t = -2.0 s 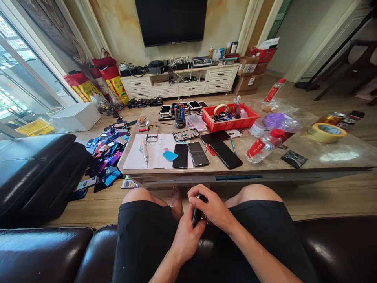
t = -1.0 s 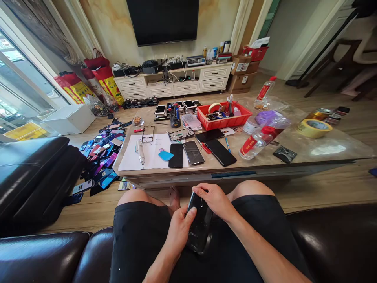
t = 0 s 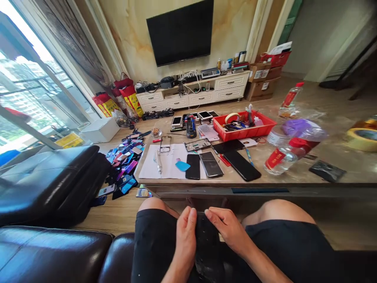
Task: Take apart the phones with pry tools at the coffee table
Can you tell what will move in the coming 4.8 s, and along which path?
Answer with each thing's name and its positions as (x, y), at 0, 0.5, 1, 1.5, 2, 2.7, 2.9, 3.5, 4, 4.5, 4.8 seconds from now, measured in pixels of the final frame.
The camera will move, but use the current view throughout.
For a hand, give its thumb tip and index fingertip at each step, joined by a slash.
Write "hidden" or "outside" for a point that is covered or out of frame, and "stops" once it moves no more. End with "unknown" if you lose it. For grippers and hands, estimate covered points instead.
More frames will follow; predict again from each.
dark phone with cracked glass back: (207, 245) (214, 227) (193, 213) (198, 198) (184, 179) (169, 165) stops
gray-green iPhone: (193, 166) (193, 166) (193, 166) (193, 166) (193, 166) (193, 166) (193, 166) (195, 163) (190, 158) (194, 162) (195, 161)
black phone with removable back: (211, 164) (211, 164) (211, 164) (211, 164) (211, 164) (212, 163) (213, 163) (216, 163) (219, 153) (223, 154) (219, 155)
left hand: (195, 208)/(193, 221) (197, 210)/(209, 220) (180, 201)/(188, 209) (202, 212)/(202, 219) (184, 186)/(181, 196) (172, 173)/(165, 170) (172, 176)/(166, 169) (199, 177)/(196, 167) (188, 173)/(188, 161) (189, 166)/(185, 164) (190, 165)/(186, 164)
right hand: (205, 210)/(219, 225) (212, 197)/(214, 214) (196, 218)/(204, 238) (205, 205)/(210, 224) (204, 188)/(202, 196) (211, 174)/(218, 161) (211, 176)/(221, 162) (222, 169)/(221, 164) (225, 159)/(225, 158) (232, 157)/(233, 159) (229, 160)/(230, 161)

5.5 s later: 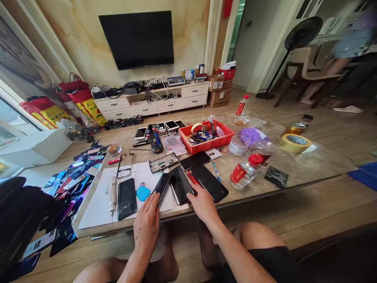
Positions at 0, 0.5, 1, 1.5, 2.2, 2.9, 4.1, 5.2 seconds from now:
gray-green iPhone: (161, 187) (160, 188) (143, 193) stops
black phone with removable back: (183, 184) (185, 183) (163, 201) (164, 204) (161, 205) (158, 207) (149, 216) (155, 218)
black phone back cover: hidden hidden hidden (167, 202) (165, 203) (162, 205) (152, 214) (157, 217)
left hand: (157, 207)/(159, 193) (163, 205)/(161, 194) (159, 195)/(156, 184) (158, 195)/(147, 182) (151, 195)/(147, 179) (151, 194)/(147, 180) (153, 204)/(143, 184) (150, 199)/(150, 188)
right hand: (190, 194)/(187, 187) (192, 187)/(190, 185) (174, 206)/(174, 211) (172, 209)/(167, 211) (167, 219)/(165, 210) (170, 216)/(164, 206) (167, 237)/(158, 213) (168, 247)/(157, 207)

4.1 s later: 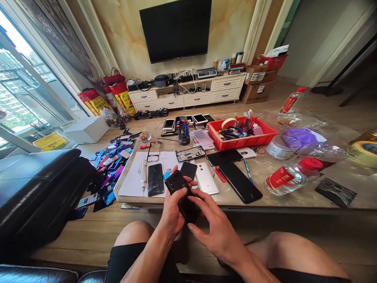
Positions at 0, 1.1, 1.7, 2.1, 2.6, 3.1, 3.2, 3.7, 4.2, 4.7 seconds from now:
black phone with removable back: (183, 197) (186, 200) (191, 201) (192, 201) (193, 206) (189, 205) (189, 205) (176, 208) (177, 209) (188, 220)
black phone back cover: (183, 197) (187, 200) (191, 201) (192, 201) (200, 201) (207, 191) (207, 190) (217, 178) (211, 178) (207, 177)
left hand: (186, 187)/(175, 168) (183, 182)/(179, 173) (202, 191)/(186, 179) (202, 194)/(182, 178) (196, 204)/(185, 180) (187, 192)/(180, 178) (186, 190)/(181, 178) (172, 183)/(179, 179) (180, 195)/(177, 180) (195, 211)/(191, 184)
right hand: (195, 220)/(188, 197) (195, 229)/(186, 192) (206, 227)/(193, 204) (211, 219)/(197, 207) (208, 219)/(199, 213) (212, 193)/(207, 195) (215, 190)/(208, 192) (222, 180)/(221, 176) (220, 183)/(220, 176) (205, 190)/(219, 177)

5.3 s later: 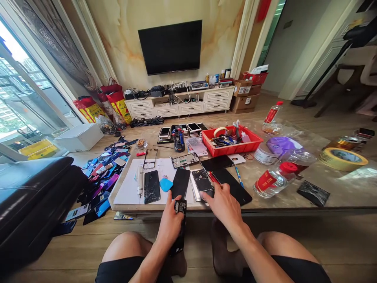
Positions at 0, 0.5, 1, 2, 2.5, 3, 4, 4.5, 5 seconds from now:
gray-green iPhone: (180, 183) (181, 180) (161, 186) hidden hidden hidden hidden hidden hidden
black phone with removable back: (178, 226) (176, 225) (178, 225) (184, 238) (179, 228) (178, 253) (175, 241) (173, 235) (171, 228)
thin metal pry tool: (164, 146) (164, 146) (164, 146) (164, 146) (164, 146) (164, 146) (164, 146) (158, 146) (175, 170)
left hand: (183, 216)/(184, 197) (180, 211)/(176, 193) (180, 215)/(181, 187) (198, 235)/(196, 209) (182, 212)/(181, 194) (180, 246)/(181, 216) (174, 234)/(177, 227) unknown
right hand: (205, 191)/(213, 184) (182, 190)/(182, 197) (191, 198)/(184, 186) (347, 272)/(319, 250) unknown

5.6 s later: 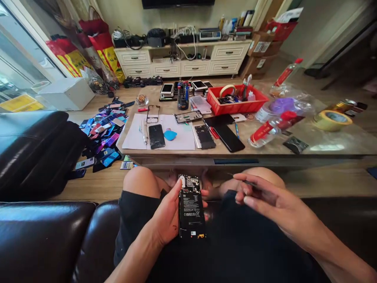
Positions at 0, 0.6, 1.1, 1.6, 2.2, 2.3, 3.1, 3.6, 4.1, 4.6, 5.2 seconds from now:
black phone with removable back: (191, 207) (198, 241) (201, 240) (201, 240) (202, 255) (202, 259) (203, 268) (203, 268) (205, 279) (201, 272) (200, 270)
thin metal pry tool: (250, 186) (233, 206) (245, 206) (255, 208) (238, 223) (237, 219) (223, 223) (221, 226) (219, 240) (218, 238) (219, 234)
left hand: (183, 179)/(208, 192) (190, 203)/(221, 229) (191, 204)/(220, 229) (200, 211)/(214, 224) (201, 223)/(215, 237) (202, 226)/(216, 241) (193, 224)/(218, 239) (193, 217)/(210, 227) (195, 224)/(209, 238) (200, 222)/(205, 237) (198, 221)/(204, 234)
right hand: (248, 197)/(235, 178) (233, 195)/(226, 195) (241, 201)/(236, 203) (250, 204)/(245, 206) (231, 217)/(232, 226) (230, 213)/(232, 222) (216, 211)/(222, 224) (213, 212)/(213, 219) (210, 216)/(211, 232) (211, 214)/(212, 234) (214, 210)/(212, 225)

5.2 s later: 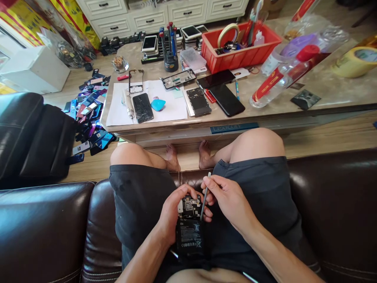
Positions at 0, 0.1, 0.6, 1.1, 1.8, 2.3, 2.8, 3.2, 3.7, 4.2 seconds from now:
black phone with removable back: (190, 227) (189, 228) (189, 224) (189, 227) (190, 231) (190, 232) (191, 229) (184, 218) (157, 167) (177, 171)
thin metal pry tool: (205, 197) (205, 198) (201, 194) (206, 198) (206, 207) (206, 209) (205, 215) (215, 131) (174, 102) (172, 95)
left hand: (188, 187)/(194, 198) (189, 188)/(195, 199) (188, 185)/(193, 194) (188, 188)/(194, 197) (187, 191)/(192, 200) (189, 193)/(193, 201) (191, 191)/(192, 197) (176, 187)/(196, 192) (129, 154)/(138, 144) (163, 159)/(167, 151)
right hand: (204, 176)/(203, 189) (203, 179)/(202, 192) (200, 169)/(199, 183) (204, 179)/(204, 192) (202, 188)/(204, 203) (202, 192)/(208, 209) (201, 195)/(210, 214) (213, 106)/(214, 118) (177, 91)/(179, 90) (183, 158)/(180, 164)

